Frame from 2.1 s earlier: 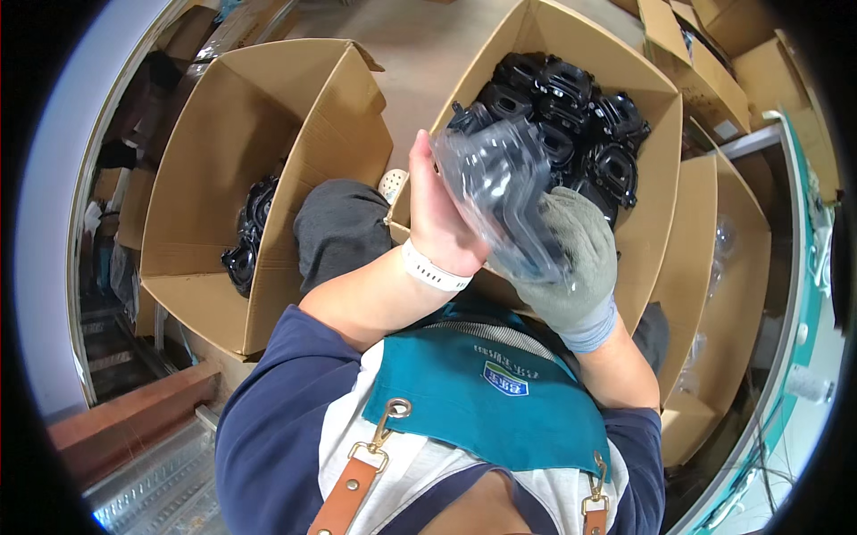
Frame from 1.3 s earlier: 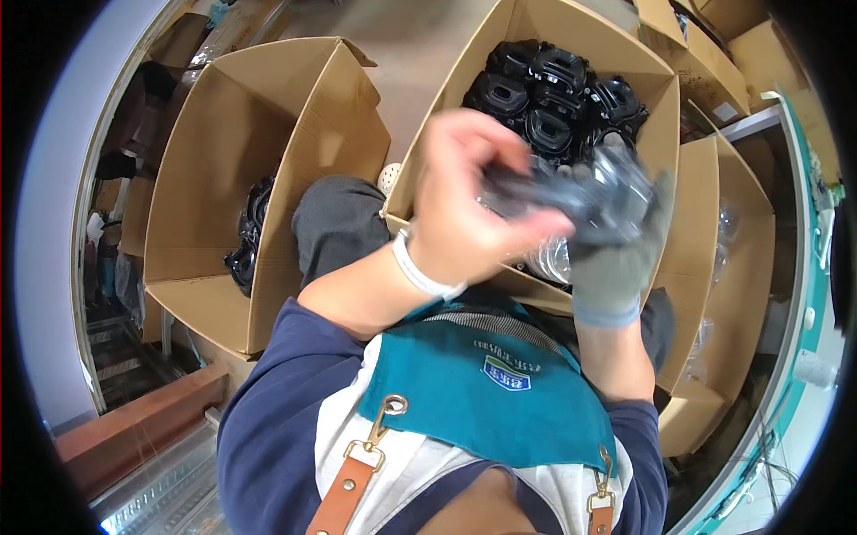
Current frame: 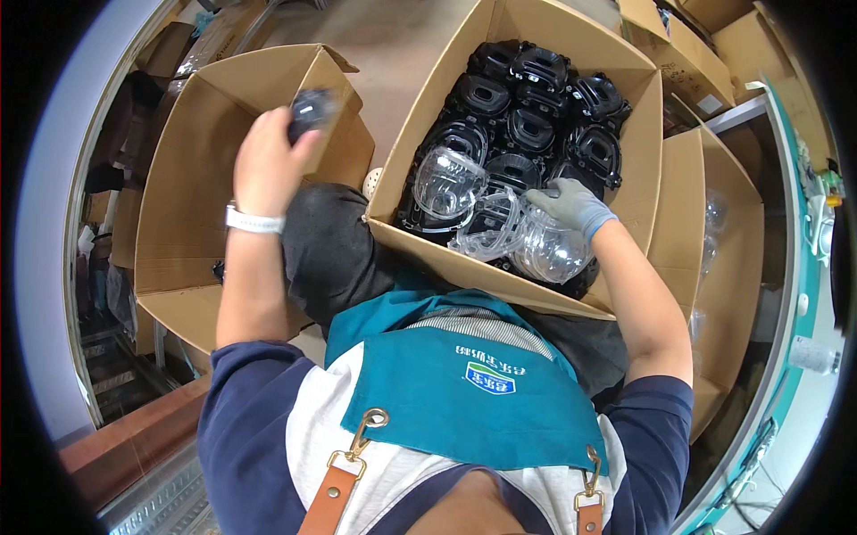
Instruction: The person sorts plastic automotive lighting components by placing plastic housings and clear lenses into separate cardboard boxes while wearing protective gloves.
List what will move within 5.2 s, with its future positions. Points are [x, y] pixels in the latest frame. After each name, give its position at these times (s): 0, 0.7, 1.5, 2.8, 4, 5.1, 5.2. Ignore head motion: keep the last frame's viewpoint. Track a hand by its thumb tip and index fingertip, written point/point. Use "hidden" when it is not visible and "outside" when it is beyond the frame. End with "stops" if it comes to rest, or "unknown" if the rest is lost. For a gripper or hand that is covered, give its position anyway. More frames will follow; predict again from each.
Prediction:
clear plastic lens: [549, 243] [594, 159] [706, 240] [556, 168] [507, 148] [464, 115] [467, 115]
black plastic housing: [513, 175] [513, 175] [522, 175] [515, 148] [487, 150] [474, 118] [477, 119]
left hand: [314, 132]/[292, 121] [371, 83]/[365, 79] [504, 189]/[529, 160] [532, 152]/[512, 73] [485, 121]/[498, 89] [403, 85]/[449, 71] [397, 86]/[444, 74]
right hand: [534, 192]/[559, 171] [589, 172]/[595, 151] [755, 269]/[734, 214] [530, 171]/[574, 131] [525, 136]/[528, 93] [498, 166]/[507, 145] [482, 170]/[497, 162]

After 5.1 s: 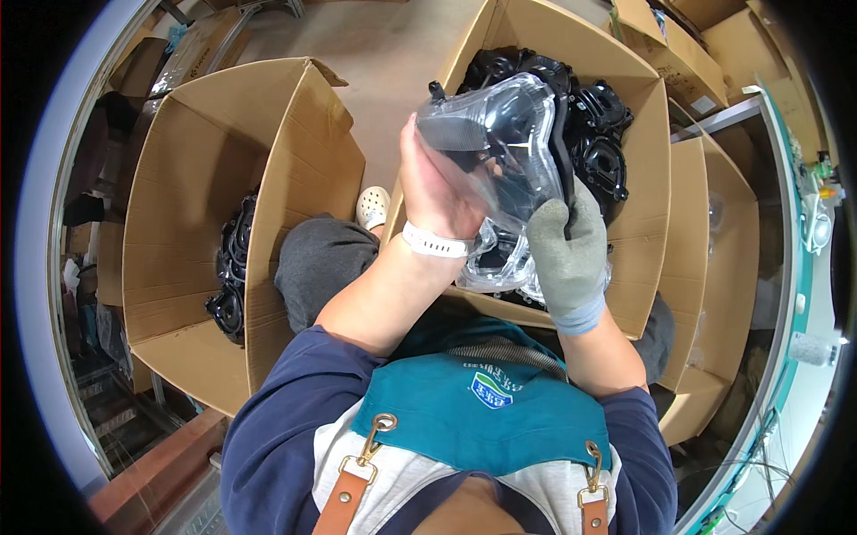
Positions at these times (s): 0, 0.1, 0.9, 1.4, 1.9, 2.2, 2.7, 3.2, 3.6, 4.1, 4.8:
clear plastic lens: [493, 147] [497, 149] [527, 202] [470, 184] [490, 213] [484, 218] hidden hidden hidden hidden hidden
black plastic housing: [502, 150] [506, 151] [534, 193] [484, 180] [499, 197] [488, 197] [240, 242] hidden hidden hidden hidden
clear plastic lens: hidden hidden hidden hidden hidden [555, 280] [557, 262] [633, 182] [737, 222] [708, 224] [698, 239]
black plastic housing: [534, 141] [534, 141] [534, 141] [534, 141] [534, 141] [534, 141] [534, 141] [534, 141] [545, 132] [566, 153] [626, 221]
left hand: [419, 110]/[471, 93] [412, 111]/[465, 96] [417, 130]/[485, 148] [468, 132]/[467, 157] [398, 132]/[446, 155] [389, 187]/[414, 161] [235, 204]/[210, 207] [614, 247]/[613, 226] [596, 163]/[571, 135] [614, 188]/[598, 177] [687, 232]/[675, 182]
right hand: [533, 208]/[539, 182] [518, 214]/[531, 202] [577, 214]/[595, 172] [501, 284]/[560, 171] [541, 232]/[555, 162] [550, 270]/[560, 226] [586, 291]/[590, 275] [654, 187]/[684, 142] [772, 257]/[760, 208] [711, 221]/[722, 202] [702, 259]/[705, 207]

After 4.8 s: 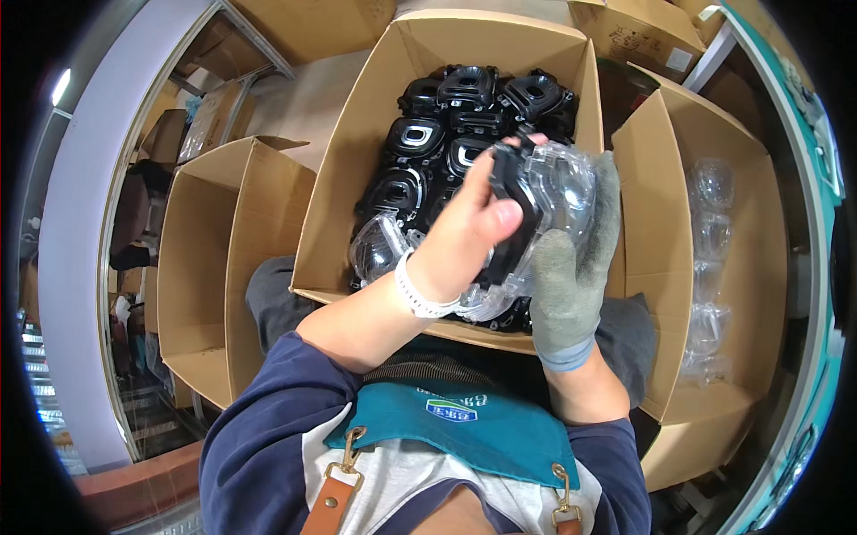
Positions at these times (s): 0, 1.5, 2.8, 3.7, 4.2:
clear plastic lens: [556, 207] [506, 182] [479, 223] [301, 228] [204, 206]
black plastic housing: [513, 214] [516, 185] [492, 213] [360, 209] [219, 201]
left hand: [513, 203]/[534, 146] [418, 140]/[466, 127] [379, 148]/[431, 173] [303, 184]/[311, 195] [198, 235]/[202, 212]
right hand: [549, 236]/[593, 162] [542, 227]/[555, 200] [569, 250]/[554, 207] [469, 251]/[495, 196] [475, 225]/[487, 230]

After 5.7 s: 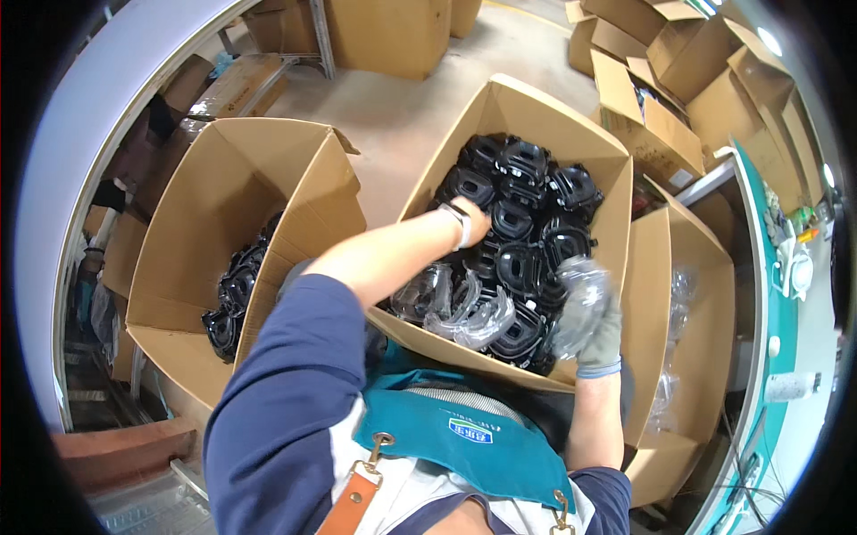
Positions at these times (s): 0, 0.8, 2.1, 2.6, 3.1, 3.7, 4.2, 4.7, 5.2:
clear plastic lens: [581, 305] [521, 276] [489, 261] [475, 225] [440, 218] [465, 251] [462, 257] [454, 255] [371, 181]
black plastic housing: [465, 225] [495, 266] [468, 257] [472, 220] [449, 220] [467, 243] [466, 249] [460, 246] [380, 180]
left hand: [486, 221]/[484, 218] [497, 244]/[478, 200] [458, 250]/[494, 204] [387, 210]/[432, 195] [377, 187]/[415, 172] [380, 197]/[419, 203] [383, 197]/[421, 216] [380, 206]/[415, 197] [296, 174]/[323, 153]
right hand: [609, 273]/[598, 258] [502, 273]/[500, 241] [503, 257]/[505, 214] [454, 259]/[547, 210] [474, 271]/[472, 265] [518, 261]/[525, 230] [506, 265]/[510, 248] [446, 284]/[500, 241] [473, 294]/[483, 250]

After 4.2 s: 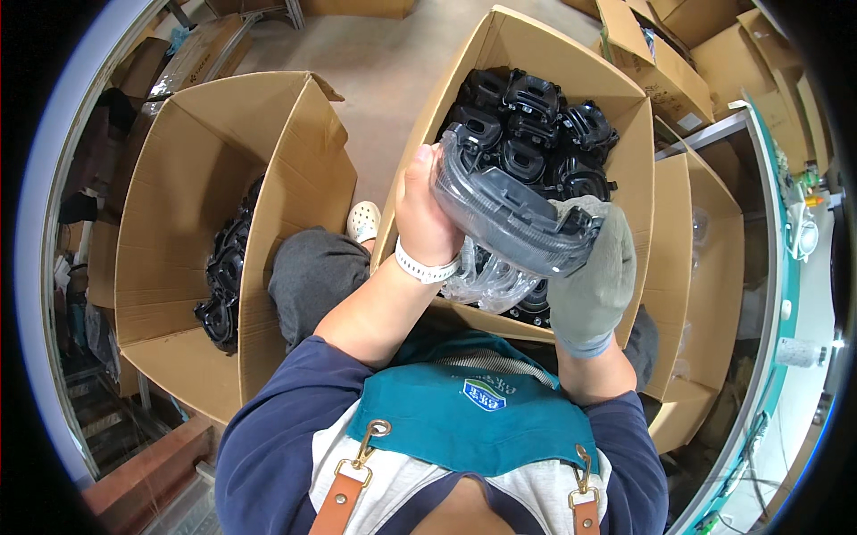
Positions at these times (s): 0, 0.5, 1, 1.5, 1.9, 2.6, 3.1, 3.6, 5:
clear plastic lens: [509, 214] [500, 212] [388, 126] hidden hidden hidden hidden hidden hidden
black plastic housing: [516, 205] [507, 201] [395, 126] [231, 235] hidden hidden hidden hidden hidden
clear plastic lens: hidden hidden [498, 275] [498, 275] [529, 276] [503, 270] [492, 273] [569, 260] [653, 252]
black plastic housing: [584, 183] [584, 183] [584, 183] [584, 183] [584, 183] [584, 183] [584, 183] [584, 183] [620, 229]
left hand: [408, 144]/[456, 166] [403, 155]/[449, 143] [293, 124]/[325, 95] [176, 235]/[185, 233] [484, 245]/[486, 205] [489, 252]/[490, 227] [504, 267]/[505, 235] [592, 237]/[592, 242] [660, 233]/[657, 172]
right hand: [571, 227]/[570, 206] [500, 249]/[562, 198] [509, 251]/[515, 201] [525, 307]/[510, 260] [554, 296]/[541, 256] [532, 291]/[538, 240] [625, 262]/[617, 229] [580, 312]/[613, 227] [680, 244]/[654, 209]

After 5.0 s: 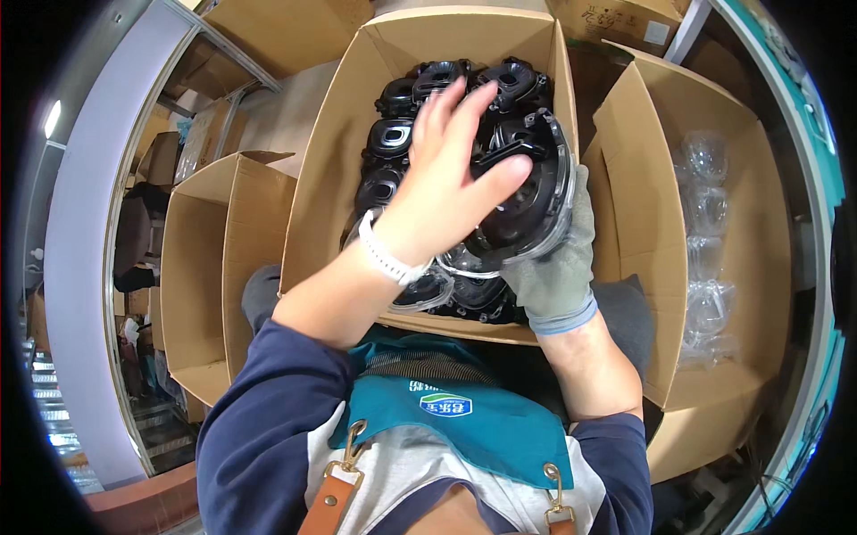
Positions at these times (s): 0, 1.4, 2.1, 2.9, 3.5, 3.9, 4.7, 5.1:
clear plastic lens: [538, 201] [494, 203] [527, 168] [472, 182] [474, 190] [432, 202] [209, 204] hidden
black plastic housing: [516, 187] [484, 196] [532, 169] [476, 168] [477, 189] [445, 202] [204, 201] hidden
clear plastic lens: hidden hidden hidden [470, 254] [470, 254] [479, 248] [487, 242] [355, 290]
left hand: [520, 171]/[487, 95] [479, 190]/[498, 142] [449, 165]/[498, 147] [366, 133]/[409, 117] [384, 137]/[427, 133] [399, 160]/[429, 171] [186, 204]/[183, 212] [257, 255]/[252, 215]
right hand: [580, 174]/[529, 143] [509, 203]/[519, 146] [497, 210]/[626, 145] [572, 178]/[557, 156] [497, 251]/[545, 166] [452, 261]/[461, 211] [502, 281]/[514, 264] [399, 310]/[416, 304]

